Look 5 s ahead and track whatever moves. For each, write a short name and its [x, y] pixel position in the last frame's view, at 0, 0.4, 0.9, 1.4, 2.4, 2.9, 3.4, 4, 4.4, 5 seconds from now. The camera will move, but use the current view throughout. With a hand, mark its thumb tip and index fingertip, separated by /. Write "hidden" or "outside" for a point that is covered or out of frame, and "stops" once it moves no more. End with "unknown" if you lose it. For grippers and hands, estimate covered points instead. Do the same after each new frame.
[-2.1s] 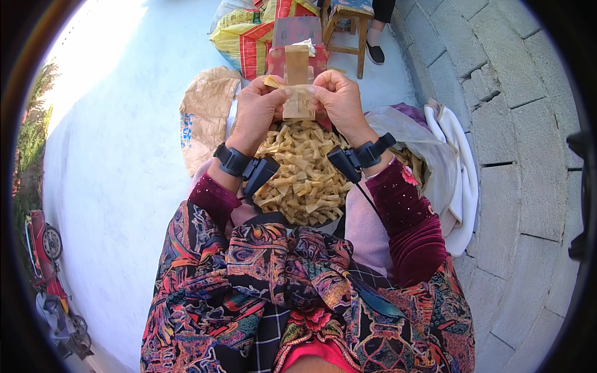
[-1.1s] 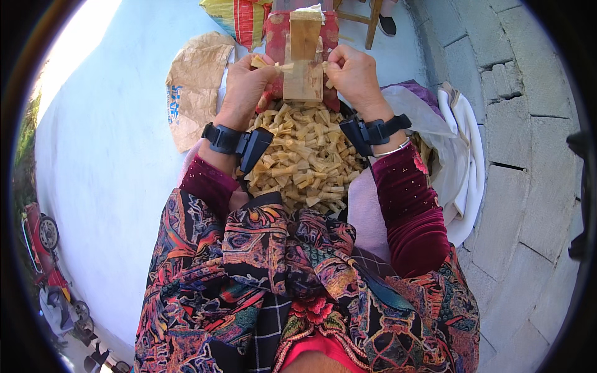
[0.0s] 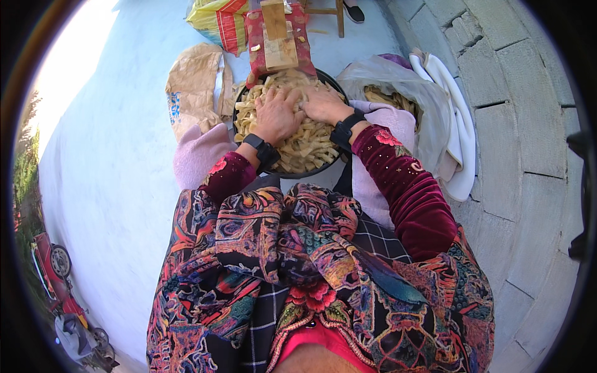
long yellow tofu skin strip: hidden hidden hidden hidden [487, 76] [309, 57] [326, 96] [316, 83] [283, 48] [350, 25]
left hand: [303, 111]/[297, 89] [297, 123]/[293, 101] [285, 125]/[283, 100] [287, 123]/[286, 99] [403, 64]/[390, 20] [116, 40]/[133, 61] [88, 85]/[122, 65] [296, 10]/[319, 7] outside/[265, 9] [351, 41]/[356, 31]
right hand: [302, 104]/[306, 93] [303, 120]/[305, 103] [386, 100]/[386, 101] [398, 109]/[398, 109] unknown

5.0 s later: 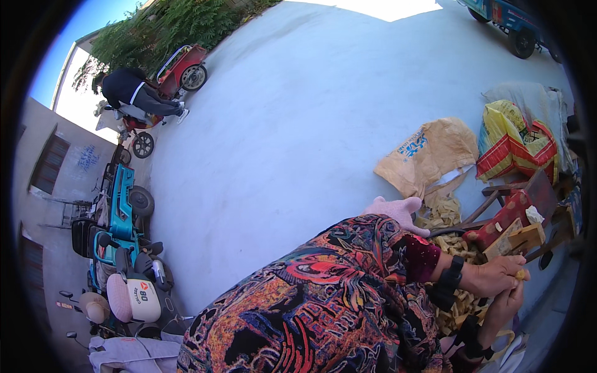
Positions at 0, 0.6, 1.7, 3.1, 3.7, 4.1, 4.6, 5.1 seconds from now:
long yellow tofu skin strip: [521, 275] [496, 266] [511, 270] [498, 265] [519, 250] [511, 256] [502, 260] [507, 255]
left hand: [513, 284]/[519, 281] [495, 258]/[495, 262] [510, 246]/[493, 251] [514, 250]/[503, 262] [525, 226]/[526, 229] [499, 254]/[504, 252] [500, 251]/[497, 255] [501, 262]/[497, 253]
right hand: [513, 277]/[509, 272] [497, 275]/[497, 268] [515, 287]/[509, 289] [511, 249]/[500, 252] [518, 257]/[509, 254] [506, 260]/[499, 264] [502, 262]/[502, 261] [512, 259]/[506, 254]

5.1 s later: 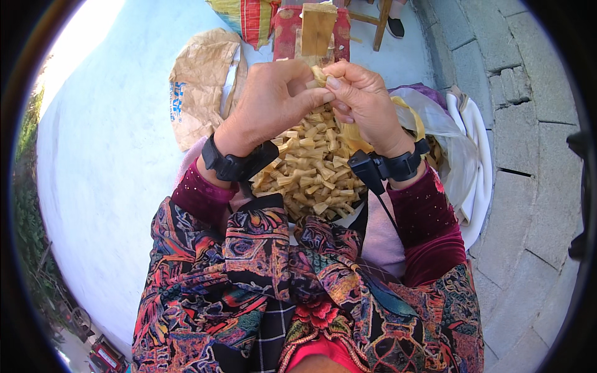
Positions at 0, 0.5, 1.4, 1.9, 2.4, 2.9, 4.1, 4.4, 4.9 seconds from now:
long yellow tofu skin strip: [319, 76] [321, 83] [320, 51] [347, 117] [314, 75] [296, 80] [331, 82] [318, 104] [328, 91]
left hand: [321, 90]/[307, 87] [283, 68]/[280, 85] [305, 55]/[296, 53] [319, 82]/[313, 92] [189, 25]/[216, 53] [269, 52]/[301, 51] [305, 90]/[310, 85] [303, 98]/[307, 98] [317, 94]/[305, 94]
right hand: [329, 74]/[317, 76] [346, 88]/[339, 92] [335, 50]/[336, 55] [324, 59]/[322, 81] [343, 72]/[324, 97] [314, 89]/[309, 112] [324, 91]/[318, 103] [314, 108]/[315, 114] [342, 84]/[332, 89]

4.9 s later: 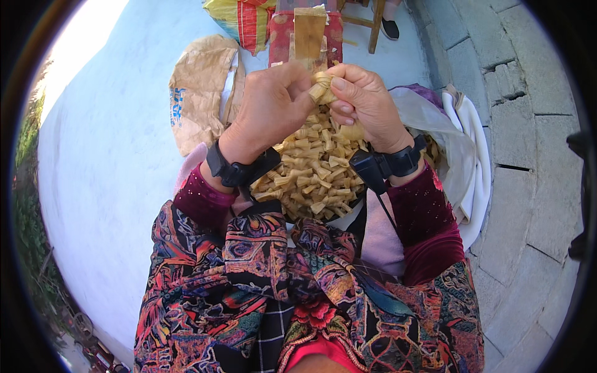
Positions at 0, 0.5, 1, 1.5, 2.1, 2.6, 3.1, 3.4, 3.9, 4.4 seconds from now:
long yellow tofu skin strip: [322, 88] [317, 89] [324, 106] [311, 59] [291, 69] [321, 86] [311, 98] [305, 86] [305, 72] [308, 76]
left hand: [311, 91]/[299, 92] [268, 69]/[258, 106] [313, 119]/[301, 111] [296, 62]/[289, 62] [214, 25]/[234, 47] [312, 67]/[329, 53] [291, 84]/[303, 84] [291, 77]/[294, 81] [310, 86]/[293, 94] [277, 72]/[272, 96]
right hand: [335, 80]/[325, 85] [356, 87]/[349, 98] [334, 102]/[335, 104] [324, 58]/[333, 62] [299, 70]/[286, 90] [304, 80]/[304, 76] [314, 86]/[315, 94] [310, 86]/[309, 85] [315, 76]/[306, 78] [346, 72]/[340, 78]

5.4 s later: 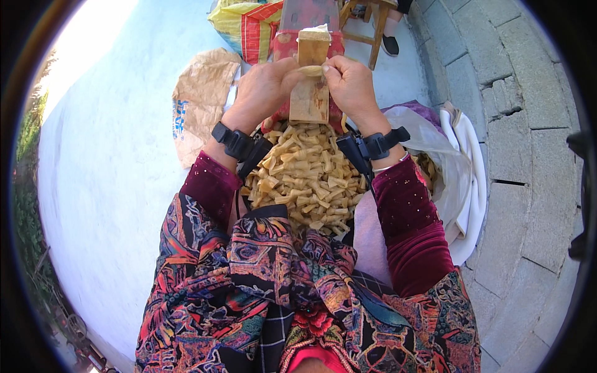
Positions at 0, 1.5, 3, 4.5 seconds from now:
long yellow tofu skin strip: [312, 71] [321, 89] [315, 103] [313, 119]
left hand: [302, 75]/[294, 75] [307, 102]/[317, 96] [322, 116]/[305, 120] [311, 122]/[294, 120]
right hand: [323, 69]/[323, 69] [312, 100]/[312, 107] [323, 101]/[317, 116] [325, 117]/[326, 121]

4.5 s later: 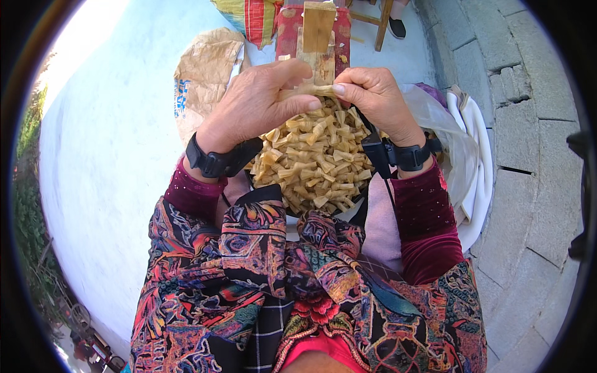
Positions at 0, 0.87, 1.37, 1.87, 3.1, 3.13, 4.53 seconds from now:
long yellow tofu skin strip: [319, 90] [294, 58] [285, 72] [293, 93] [311, 65] [311, 66] hidden
long yellow tofu skin strip: hidden hidden [495, 114] hidden [353, 64] [353, 64] [335, 87]
left hand: [317, 93]/[299, 91] [293, 59]/[290, 65] [286, 62]/[299, 68] [292, 92]/[300, 93] [310, 67]/[309, 61] [309, 66]/[308, 60] [328, 82]/[324, 86]
right hand: [332, 89]/[333, 93] [345, 50]/[348, 59] [563, 101]/[555, 90] unknown

